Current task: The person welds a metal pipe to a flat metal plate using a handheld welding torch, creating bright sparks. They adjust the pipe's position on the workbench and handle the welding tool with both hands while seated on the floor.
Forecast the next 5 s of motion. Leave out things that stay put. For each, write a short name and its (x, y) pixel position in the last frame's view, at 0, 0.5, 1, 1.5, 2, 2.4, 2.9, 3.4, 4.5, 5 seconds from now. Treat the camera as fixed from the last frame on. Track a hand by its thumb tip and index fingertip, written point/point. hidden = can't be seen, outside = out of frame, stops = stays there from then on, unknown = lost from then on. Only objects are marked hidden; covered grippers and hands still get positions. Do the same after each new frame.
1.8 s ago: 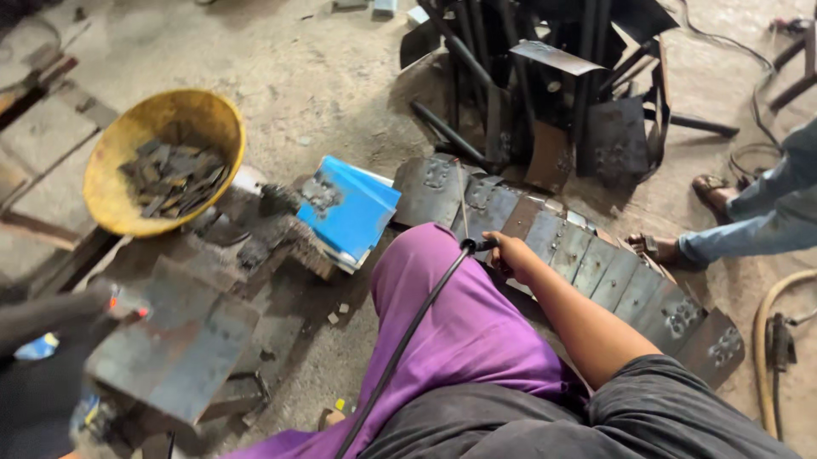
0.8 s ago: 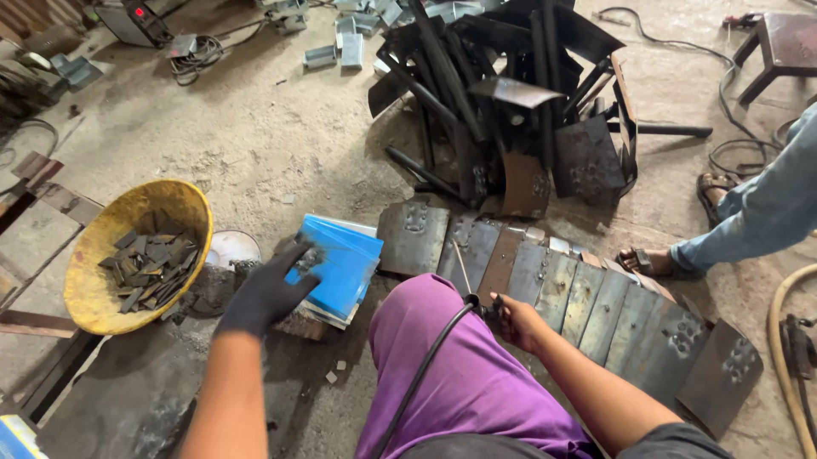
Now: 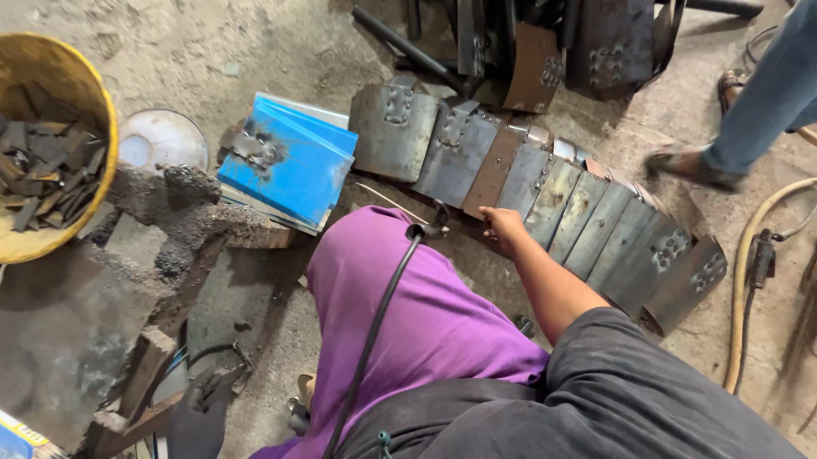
curved steel plate with bracket: (689, 283) (689, 283) (689, 283) (689, 283) (656, 257) (675, 274) (702, 210) (121, 246) (52, 362) (21, 438)
left hand: (227, 385)/(213, 370) (214, 361)/(209, 348) (259, 278)/(259, 267) (373, 193)/(365, 164) (386, 184)/(378, 147) (398, 188)/(387, 150) (345, 199)/(333, 171) (161, 307)/(189, 257) (51, 423)/(51, 395) outside
right hand: (479, 207)/(483, 217) (502, 213)/(504, 219) (588, 243)/(590, 247) (627, 262)/(606, 272) (644, 279)/(607, 287) (654, 292)/(647, 283) (670, 208)/(678, 209) (301, 247)/(286, 234) (310, 347)/(300, 339) (308, 346)/(297, 340)

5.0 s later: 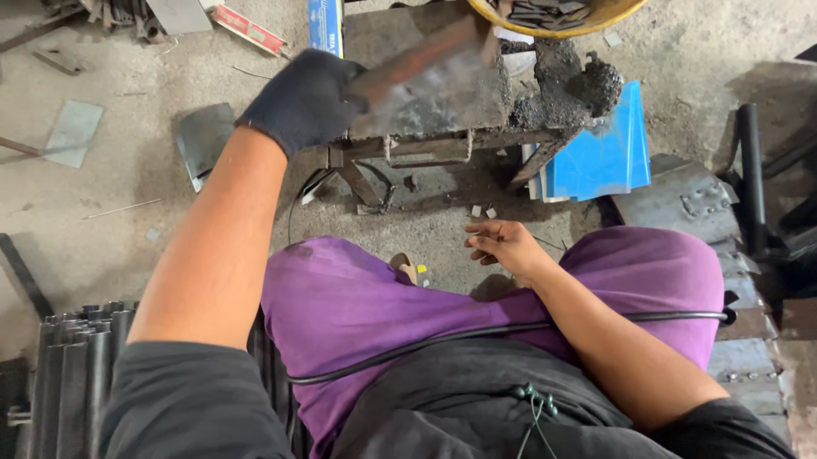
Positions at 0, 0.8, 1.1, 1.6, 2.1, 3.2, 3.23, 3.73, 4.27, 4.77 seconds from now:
welding electrode holder with cable: (729, 311) (729, 311) hidden hidden hidden hidden hidden hidden hidden (803, 383)
curved steel plate with bracket: (419, 70) (375, 99) (422, 131) stops
dark steel pipe: hidden hidden hidden hidden (230, 389) (250, 385) (244, 376) (38, 220) (189, 121) (259, 98)
left hand: (365, 110)/(368, 91) (384, 150)/(394, 121) (275, 193)/(265, 179) (267, 387)/(254, 392) (237, 390)/(228, 393) (259, 303)/(259, 293) (253, 297)/(251, 286) (77, 250)/(27, 230) (252, 132)/(219, 116) (396, 136)/(356, 113)
right hand: (477, 240)/(468, 230) (485, 241)/(480, 230) (493, 222)/(487, 214) (324, 218)/(318, 201) (221, 300)/(206, 293) (234, 287)/(223, 276) (236, 286)/(225, 276) (371, 235)/(363, 219) (738, 274)/(735, 262) (733, 355)/(723, 356)

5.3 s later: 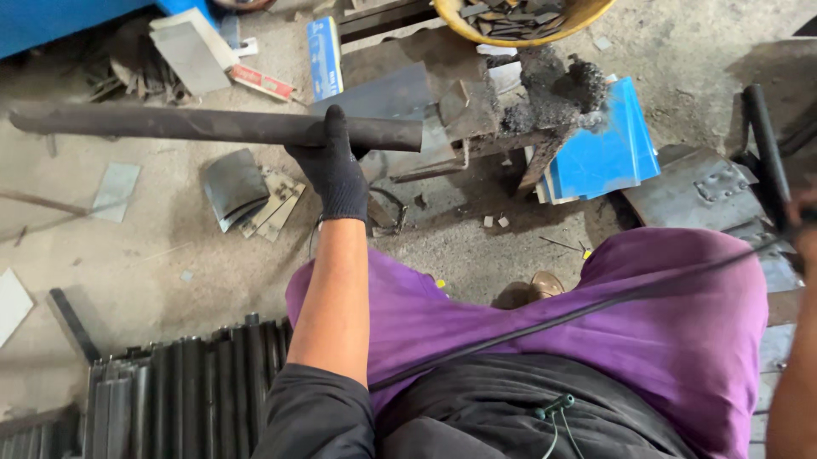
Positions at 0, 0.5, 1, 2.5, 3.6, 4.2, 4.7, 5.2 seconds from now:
welding electrode holder with cable: (661, 236) (507, 125) (530, 111) (553, 123) (546, 131) (547, 132) (535, 137) (536, 141)
dark steel pipe: (223, 126) (277, 122) (323, 128) (269, 107) (360, 116) (367, 117) (372, 119) (401, 115)
left hand: (337, 113)/(293, 118) (357, 106)/(327, 104) (362, 113)/(358, 109) (375, 104)/(328, 101) (385, 103)/(329, 102) (388, 104)/(336, 105) (389, 105)/(338, 104) (392, 103)/(347, 105)

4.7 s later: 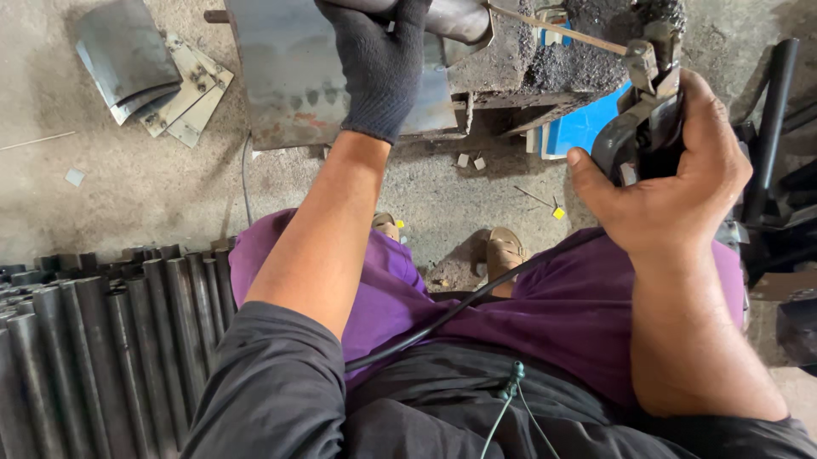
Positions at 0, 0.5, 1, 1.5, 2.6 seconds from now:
dark steel pipe: (389, 6) (433, 10) (436, 13) (440, 15) hidden
right hand: (586, 150)/(658, 82) (583, 156)/(658, 95) (595, 155)/(664, 91) (581, 157)/(652, 98) (589, 146)/(668, 77)

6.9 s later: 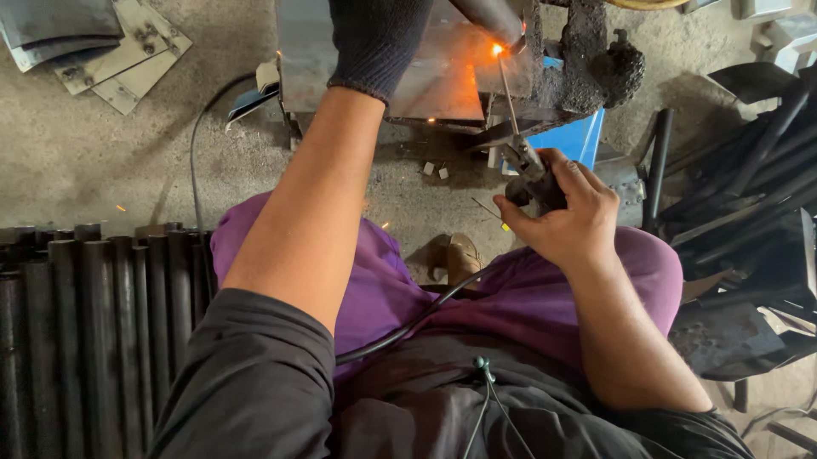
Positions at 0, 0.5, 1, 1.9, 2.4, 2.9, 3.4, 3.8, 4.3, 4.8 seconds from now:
welding electrode holder with cable: (535, 176) (543, 174) (693, 132) (597, 137) (559, 143) (552, 134) (537, 141) (530, 144) (501, 153) (503, 154)
curved steel plate with bracket: (408, 64) (408, 64) (408, 64) outside outside outside outside outside outside outside
dark steel pipe: hidden hidden (475, 15) outside outside outside outside outside outside outside
right hand: (501, 199)/(538, 150) (508, 195)/(538, 154) (680, 147)/(699, 105) (528, 153)/(584, 112) (500, 160)/(562, 105) (501, 155)/(524, 137) (493, 158)/(520, 137) (490, 158)/(527, 125) (472, 168)/(506, 124) (476, 167)/(499, 141)

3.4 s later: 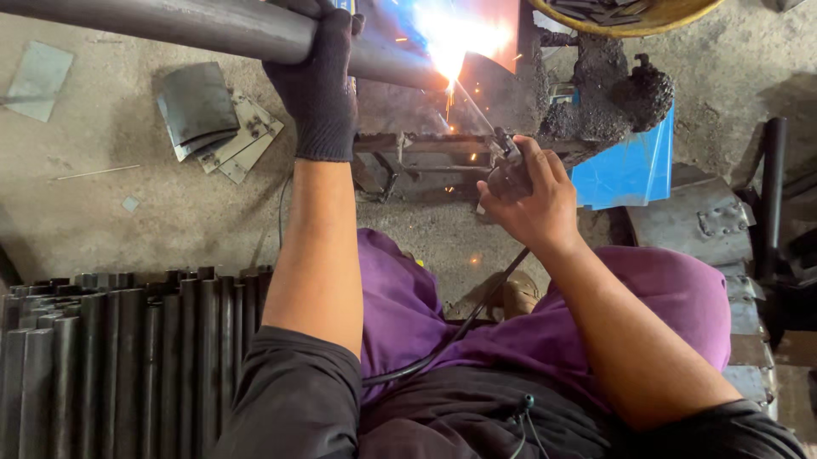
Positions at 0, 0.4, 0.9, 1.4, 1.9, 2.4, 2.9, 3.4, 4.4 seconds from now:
welding electrode holder with cable: (509, 168) (504, 171) (486, 182) (488, 183) (627, 154) (735, 326) (764, 357) stops
curved steel plate with bracket: (460, 23) (463, 28) (465, 32) (467, 38) (475, 22) (541, 11) (595, 174) (556, 230) (430, 206)
dark steel pipe: (223, 26) (228, 26) (236, 26) (244, 29) (233, 14) (230, 9) (436, 31) (542, 90) (452, 258)
left hand: (343, 18)/(320, 11) (348, 15)/(324, 8) (346, 11)/(322, 6) (355, 15)/(333, 11) (354, 19)/outside outside (510, 55)/(475, 31) (565, 135)/(542, 107) (458, 256)/(455, 263)
right hand: (484, 186)/(503, 165) (483, 187)/(509, 154) (471, 197)/(495, 154) (473, 196)/(489, 170) (597, 160)/(625, 122) (738, 320)/(710, 313) outside (658, 157)/(688, 130) (639, 179)/(708, 127)

